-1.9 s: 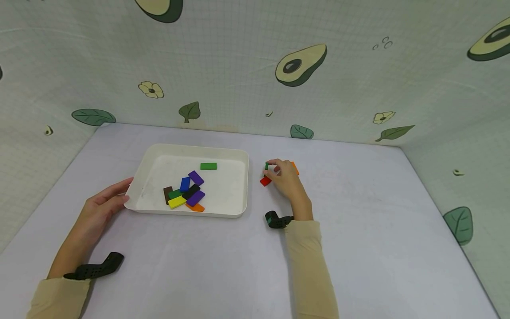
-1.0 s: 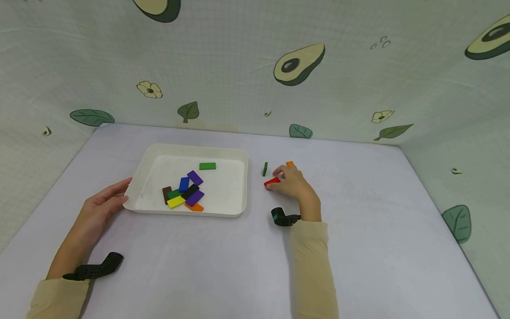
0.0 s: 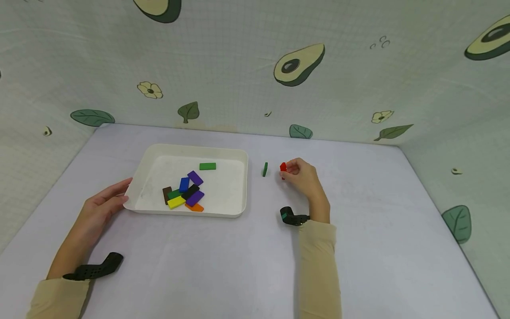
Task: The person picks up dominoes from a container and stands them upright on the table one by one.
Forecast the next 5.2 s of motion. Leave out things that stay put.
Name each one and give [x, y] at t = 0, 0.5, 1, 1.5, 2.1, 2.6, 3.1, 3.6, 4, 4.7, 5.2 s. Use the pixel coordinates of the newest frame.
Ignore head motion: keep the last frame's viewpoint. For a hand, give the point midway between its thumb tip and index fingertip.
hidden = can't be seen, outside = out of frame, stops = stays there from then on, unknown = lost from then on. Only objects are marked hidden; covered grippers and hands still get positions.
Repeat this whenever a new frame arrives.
right hand: [286, 171] [282, 168] [281, 170] [282, 170] [283, 171] [282, 171] [298, 174] [298, 175] [298, 174] [309, 169] [303, 170]

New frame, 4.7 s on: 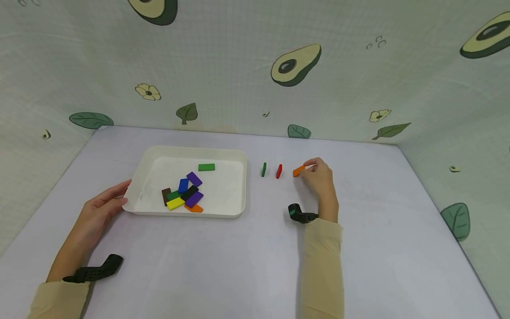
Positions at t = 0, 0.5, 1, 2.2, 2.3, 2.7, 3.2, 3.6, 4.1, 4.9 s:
right hand: [307, 169] [301, 170] [299, 170] [297, 173] [297, 173] [296, 175] [293, 161] [255, 164] [215, 183] [194, 203]

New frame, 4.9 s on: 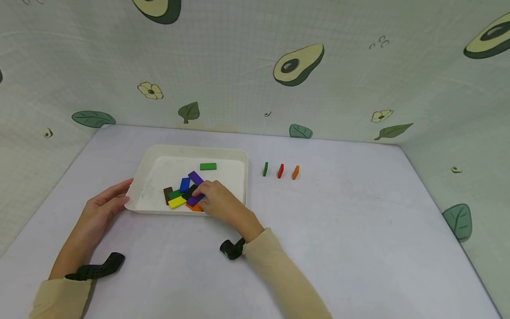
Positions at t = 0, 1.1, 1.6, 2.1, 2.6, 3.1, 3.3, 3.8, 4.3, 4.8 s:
purple domino: [195, 199] [196, 202] [196, 201] [200, 197] [221, 176] [244, 162] [256, 159] [295, 155] [315, 158] [313, 165]
right hand: [196, 202] [199, 204] [200, 204] [201, 197] [220, 175] [246, 161] [260, 157] [299, 153] [321, 155] [318, 162]

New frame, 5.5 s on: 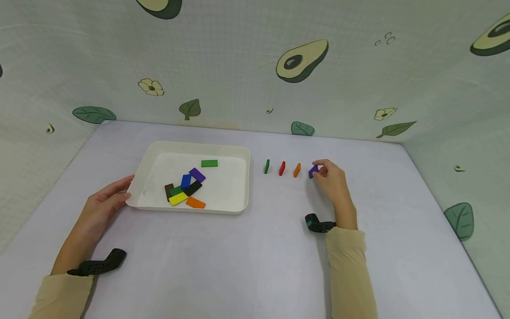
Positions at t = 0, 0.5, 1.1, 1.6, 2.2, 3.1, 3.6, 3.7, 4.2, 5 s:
right hand: [318, 169] [317, 168] [315, 169] [316, 169] [314, 168] [316, 168] [313, 157] [308, 155] [269, 163] [212, 189]

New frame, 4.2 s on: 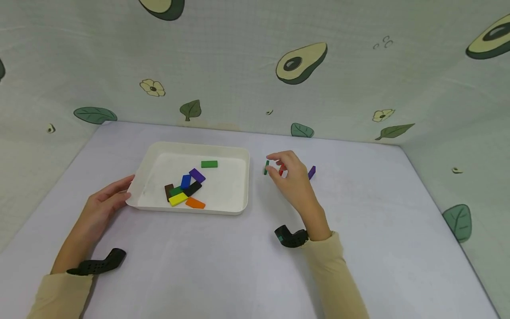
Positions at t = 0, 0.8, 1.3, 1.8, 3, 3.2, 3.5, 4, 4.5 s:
black domino: [193, 188] [193, 188] [193, 188] [191, 189] [193, 195] [193, 198] [193, 196] [192, 189] [208, 181]
right hand: [269, 164] [212, 190] [192, 195] [190, 194] [189, 199] [190, 201] [190, 200] [190, 194] [208, 189]

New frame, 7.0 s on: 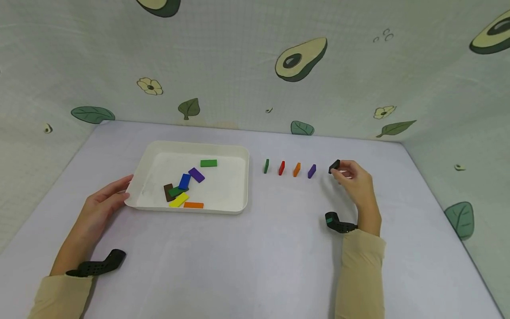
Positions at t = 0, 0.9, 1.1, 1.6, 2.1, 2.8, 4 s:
right hand: [337, 167] [334, 174] [333, 174] [333, 174] [334, 174] [333, 173] [309, 151]

